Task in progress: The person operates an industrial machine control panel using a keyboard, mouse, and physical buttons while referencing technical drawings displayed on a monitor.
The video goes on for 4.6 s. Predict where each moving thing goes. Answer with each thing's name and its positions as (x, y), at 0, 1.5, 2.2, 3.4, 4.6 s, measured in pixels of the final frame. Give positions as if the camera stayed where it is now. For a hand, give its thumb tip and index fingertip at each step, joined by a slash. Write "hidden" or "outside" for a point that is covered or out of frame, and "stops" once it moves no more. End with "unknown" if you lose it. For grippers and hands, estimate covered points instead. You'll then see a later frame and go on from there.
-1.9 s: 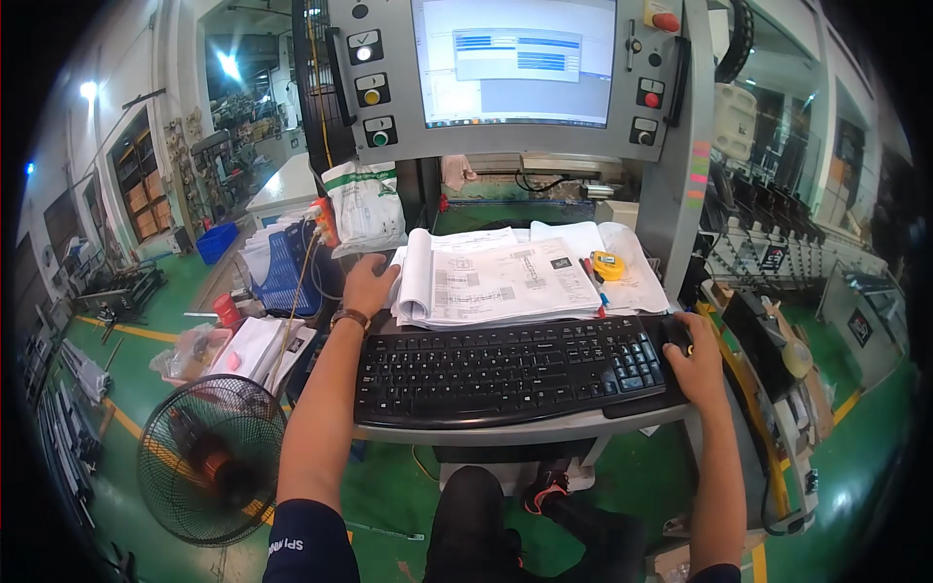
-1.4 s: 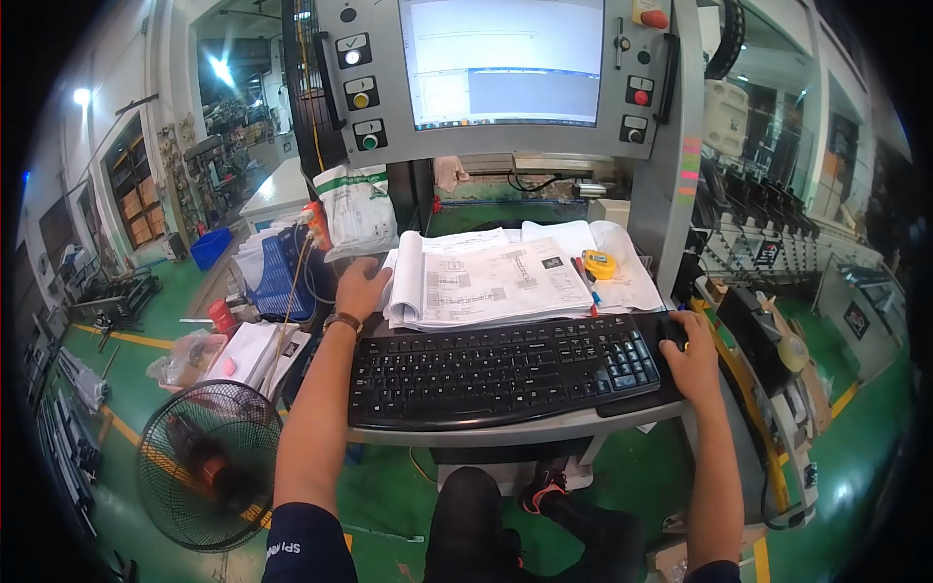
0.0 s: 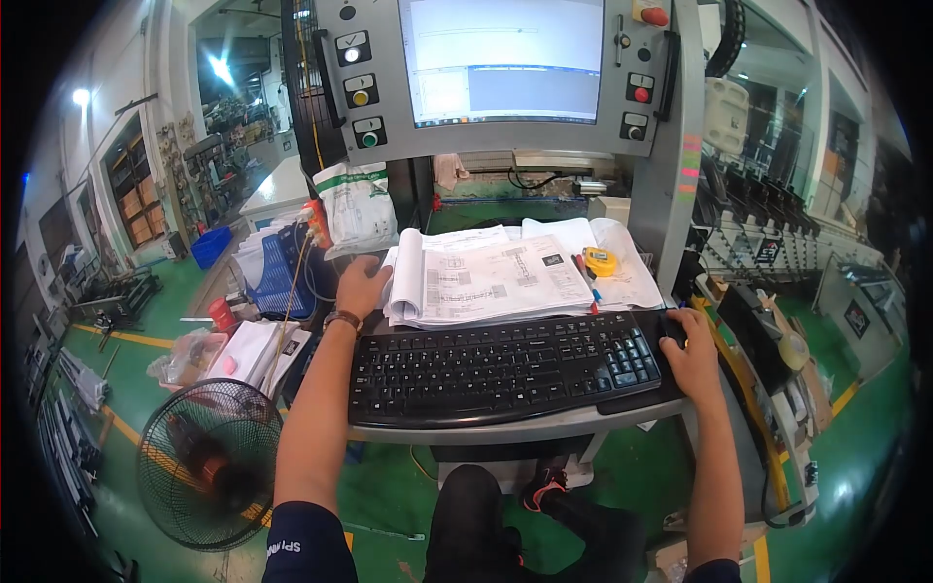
right hand: (669, 342)/(673, 314) (666, 340)/(675, 311) (671, 343)/(676, 315) (669, 341)/(674, 313) (650, 367)/(646, 355)

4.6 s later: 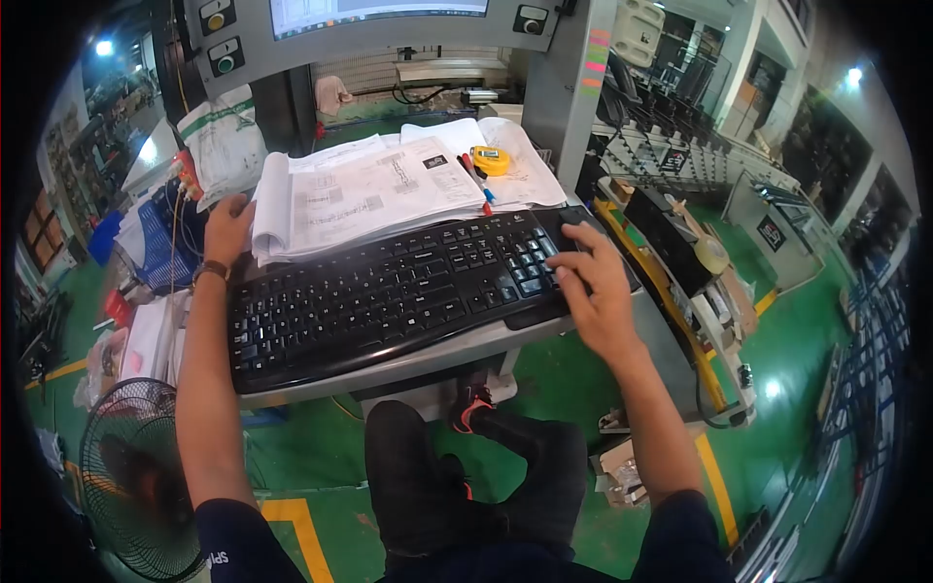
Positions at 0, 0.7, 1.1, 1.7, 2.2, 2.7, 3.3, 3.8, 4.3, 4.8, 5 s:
right hand: (562, 271)/(556, 257) (553, 247)/(544, 238) (551, 248)/(542, 240) (535, 251)/(531, 244) (575, 238)/(581, 205) (578, 243)/(582, 210) (578, 242)/(581, 210) (582, 244)/(584, 211) stops

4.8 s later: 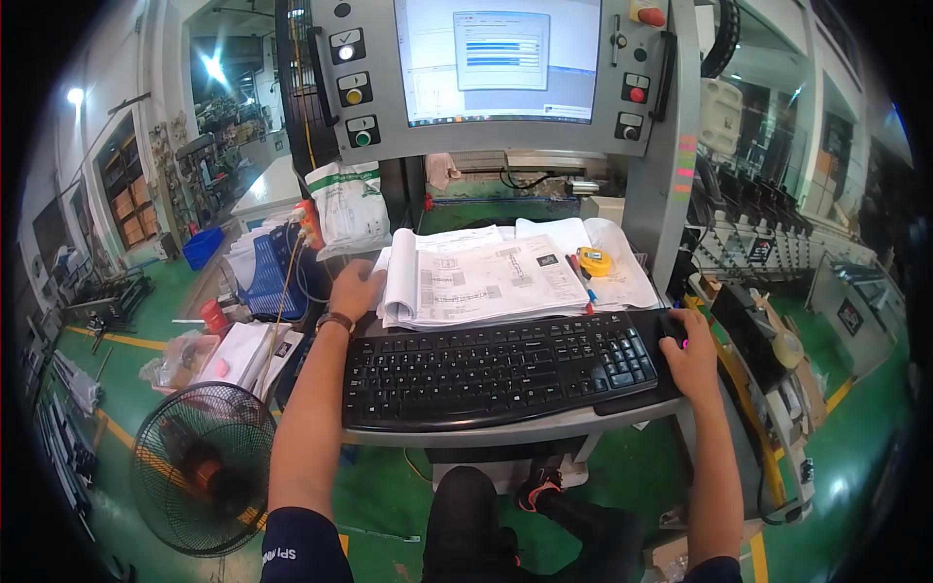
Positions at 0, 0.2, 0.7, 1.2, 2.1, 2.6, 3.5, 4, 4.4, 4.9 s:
left hand: (381, 273)/(367, 266) (381, 273)/(368, 266) (361, 256)/(349, 249) (607, 415)/(614, 362) (636, 418)/(635, 365) stops

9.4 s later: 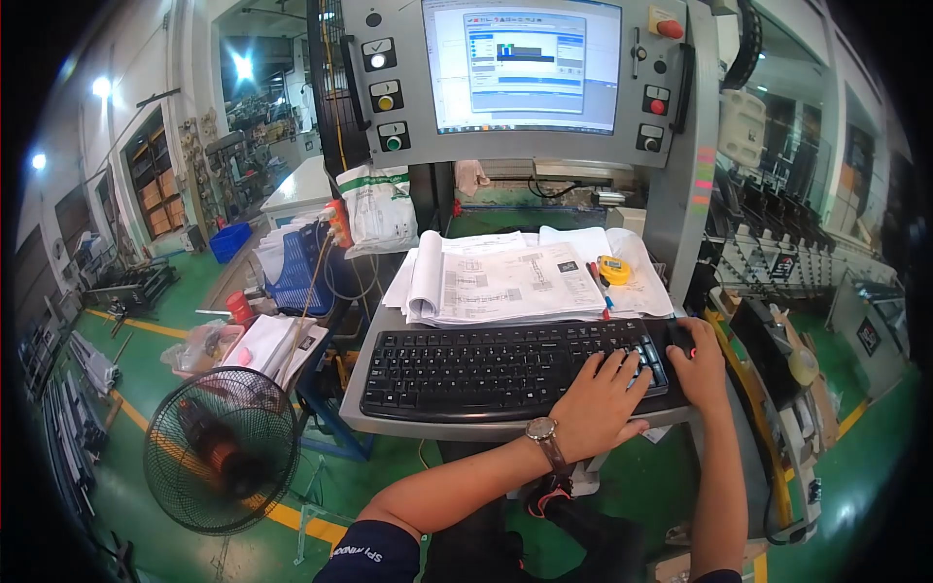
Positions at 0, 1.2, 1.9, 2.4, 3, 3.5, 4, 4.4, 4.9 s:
right hand: (674, 350)/(684, 322) (671, 348)/(682, 321) (676, 352)/(684, 324) (675, 352)/(683, 325) (675, 352)/(682, 324) (680, 350)/(687, 325) (679, 349)/(686, 326) (680, 345)/(688, 326) (643, 385)/(640, 372)

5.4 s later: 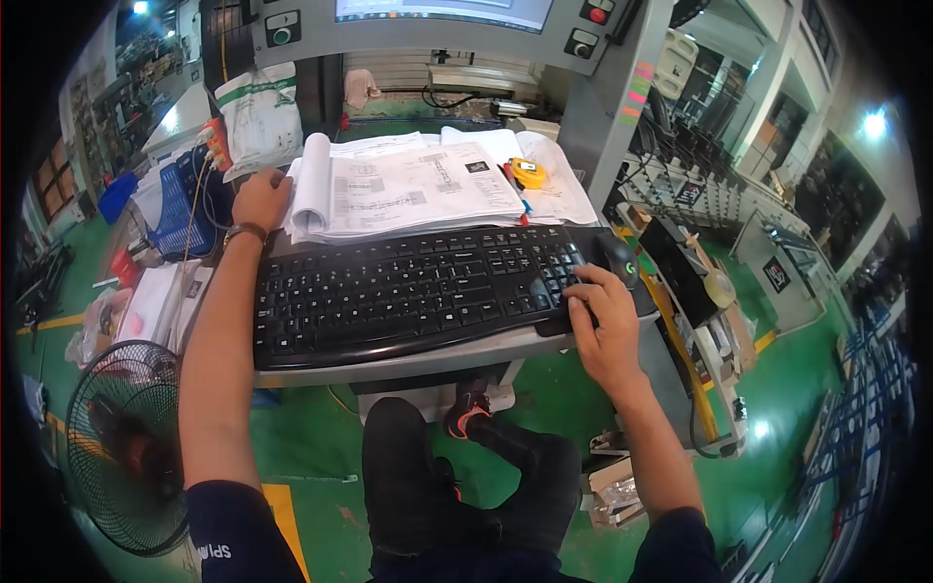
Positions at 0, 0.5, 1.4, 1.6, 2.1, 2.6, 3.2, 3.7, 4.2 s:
right hand: (575, 301)/(572, 292) (556, 293)/(554, 281) (547, 314)/(549, 297) (574, 309)/(577, 290) (571, 275)/(566, 262) (571, 303)/(573, 295) (521, 321)/(518, 301) (551, 319)/(555, 296) (572, 302)/(578, 279)

